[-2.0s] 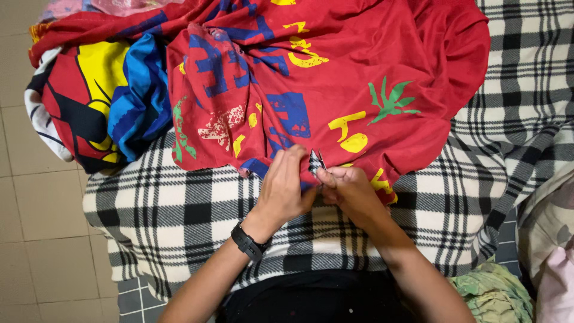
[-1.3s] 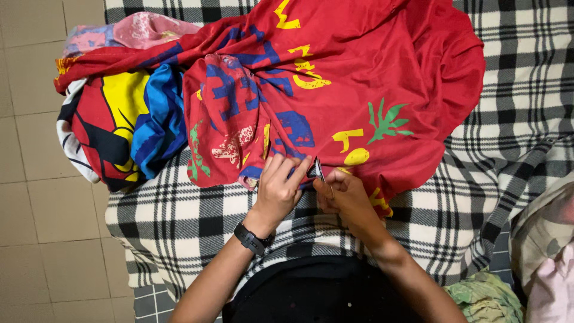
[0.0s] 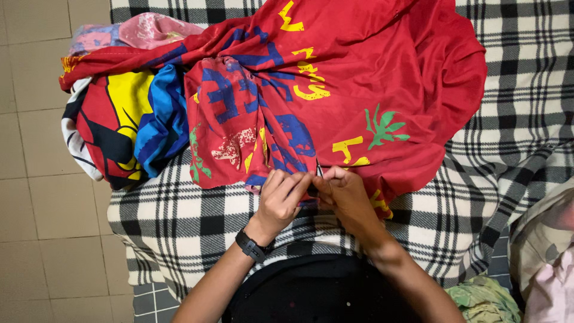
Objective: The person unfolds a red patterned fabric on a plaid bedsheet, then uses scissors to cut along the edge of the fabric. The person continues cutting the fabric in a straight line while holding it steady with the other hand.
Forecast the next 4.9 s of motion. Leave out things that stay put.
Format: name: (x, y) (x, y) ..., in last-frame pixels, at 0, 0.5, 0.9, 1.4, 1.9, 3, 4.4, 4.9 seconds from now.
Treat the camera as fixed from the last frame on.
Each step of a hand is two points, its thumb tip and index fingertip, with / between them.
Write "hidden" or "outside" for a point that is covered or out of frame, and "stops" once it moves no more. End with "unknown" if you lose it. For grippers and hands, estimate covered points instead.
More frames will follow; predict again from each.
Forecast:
red patterned fabric: (330, 103) (328, 105) (327, 105) (329, 86) (329, 94) (329, 109) stops
small metal scissors: (319, 171) (317, 171) (335, 175) (392, 115) (474, 144) (357, 189) (333, 190) (330, 186)
left hand: (301, 192)/(311, 171) (300, 195)/(310, 175) (296, 180)/(292, 164) (255, 128)/(259, 102) (234, 166)/(247, 154) (340, 198)/(334, 164) (318, 182)/(323, 170) (315, 187)/(323, 175)
right hand: (318, 176)/(322, 183) (321, 170)/(316, 186) (322, 189)/(327, 183) (399, 120)/(395, 111) (475, 149)/(471, 141) (351, 196)/(347, 183) (337, 198)/(328, 208) (333, 189)/(326, 201)

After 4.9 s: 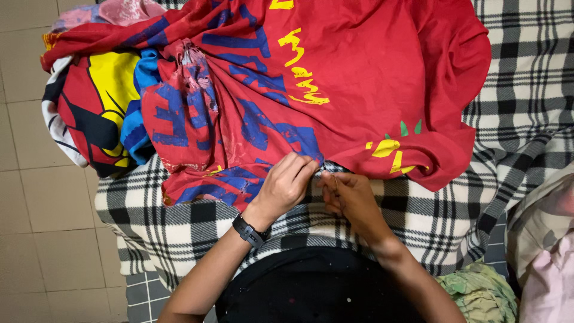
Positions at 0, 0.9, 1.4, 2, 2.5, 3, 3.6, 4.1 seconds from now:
small metal scissors: (324, 173) (320, 171) (321, 177) (318, 171) (318, 174) (316, 175) (312, 168) (312, 169)
left hand: (308, 174)/(315, 161) (307, 172)/(308, 164) (309, 168)/(303, 148) (301, 172)/(307, 158) (299, 175)/(303, 163) (296, 172)/(298, 164) (296, 180)/(300, 169) (293, 175)/(291, 169)
right hand: (327, 176)/(320, 189) (322, 172)/(316, 184) (327, 175)/(319, 190) (317, 174)/(310, 187) (324, 179)/(318, 196) (320, 184)/(316, 196) (315, 173)/(310, 184) (318, 177)/(311, 191)

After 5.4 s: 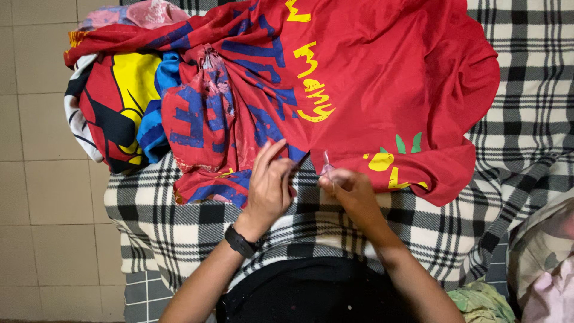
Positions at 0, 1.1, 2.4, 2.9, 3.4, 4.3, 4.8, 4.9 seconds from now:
small metal scissors: (327, 167) (409, 180) (342, 190) (324, 202) (323, 198) (323, 198) (318, 191) (319, 190)
left hand: (289, 169)/(288, 167) (277, 190)/(285, 179) (307, 205)/(312, 180) (301, 201)/(313, 189) (305, 205)/(315, 192) (303, 207)/(310, 197) stops
right hand: (318, 182)/(322, 180) (415, 188)/(412, 181) (344, 202)/(338, 199) (332, 209)/(327, 220) (326, 207)/(322, 210) (331, 210)/(327, 218) (324, 195)/(324, 205) (323, 197)/(324, 204)

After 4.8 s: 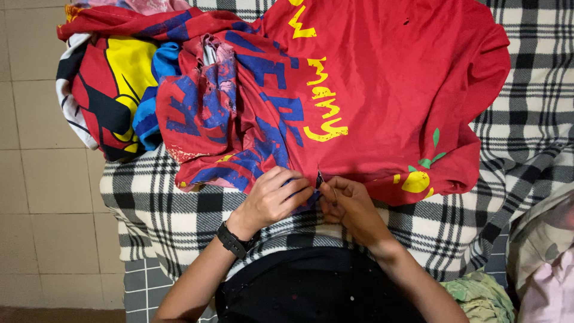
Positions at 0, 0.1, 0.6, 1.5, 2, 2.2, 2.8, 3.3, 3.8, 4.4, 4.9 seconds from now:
red patterned fabric: (331, 97) (331, 97) (331, 98) (325, 104) (324, 104) (322, 105) (320, 104) (319, 105) (319, 103) (326, 93) (328, 91)
small metal scissors: (320, 181) (320, 180) (318, 176) (316, 176) (315, 174) (314, 170) (312, 164) (311, 161) (310, 158) (315, 146) (320, 149)
left hand: (305, 198)/(311, 187) (304, 198)/(311, 187) (303, 193)/(309, 184) (296, 186)/(306, 169) (295, 187)/(303, 170) (297, 188)/(304, 172) (294, 186)/(301, 172) (294, 187)/(299, 174) (296, 186)/(298, 174) (300, 167)/(301, 149) (303, 152)/(299, 135)
right hand: (326, 186)/(326, 196) (325, 187)/(325, 194) (324, 176)/(322, 186) (319, 184)/(318, 191) (318, 182)/(317, 189) (314, 176)/(317, 182) (314, 167)/(317, 176) (313, 166)/(314, 177) (315, 163)/(314, 172) (321, 147)/(318, 160) (326, 150)/(319, 162)

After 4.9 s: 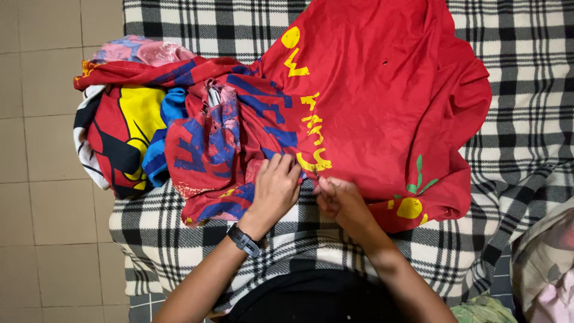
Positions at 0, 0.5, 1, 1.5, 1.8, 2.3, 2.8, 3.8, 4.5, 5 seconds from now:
small metal scissors: (318, 179) (324, 168) (314, 187) (308, 179) (310, 177) (306, 170) (308, 178) (304, 165) stops
left hand: (302, 183)/(298, 167) (290, 177)/(289, 163) (289, 182)/(292, 166) (291, 190)/(296, 174) (287, 191)/(295, 173) (288, 194)/(294, 174) (282, 194)/(289, 174) (282, 197)/(289, 176) stops
right hand: (324, 180)/(318, 192) (329, 172)/(322, 184) (313, 192)/(314, 203) (313, 180)/(308, 191) (312, 186)/(311, 193) (309, 177)/(309, 186) (315, 181)/(309, 194) (310, 168)/(308, 179) stops

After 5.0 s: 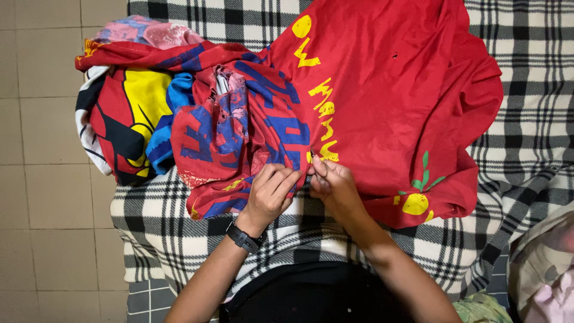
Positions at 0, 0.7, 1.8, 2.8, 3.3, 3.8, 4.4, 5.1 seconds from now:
red patterned fabric: (326, 114) (326, 111) (334, 126) (332, 127) (332, 125) (332, 125) (330, 122) (329, 120)
small metal scissors: (312, 158) (342, 156) (364, 184) (326, 182) (325, 178) (325, 177) (325, 180) (324, 173)
left hand: (290, 192)/(298, 171) (292, 156)/(287, 141) (315, 191)/(322, 171) (301, 195)/(317, 176) (300, 198)/(321, 175) (301, 198)/(321, 179) (300, 200)/(317, 182) (297, 204)/(314, 184)
right hand: (319, 158)/(314, 172) (344, 159)/(351, 146) (337, 207)/(353, 198) (321, 186)/(327, 196) (323, 182)/(333, 198) (325, 183)/(333, 199) (321, 188)/(331, 195) (320, 179)/(331, 187)

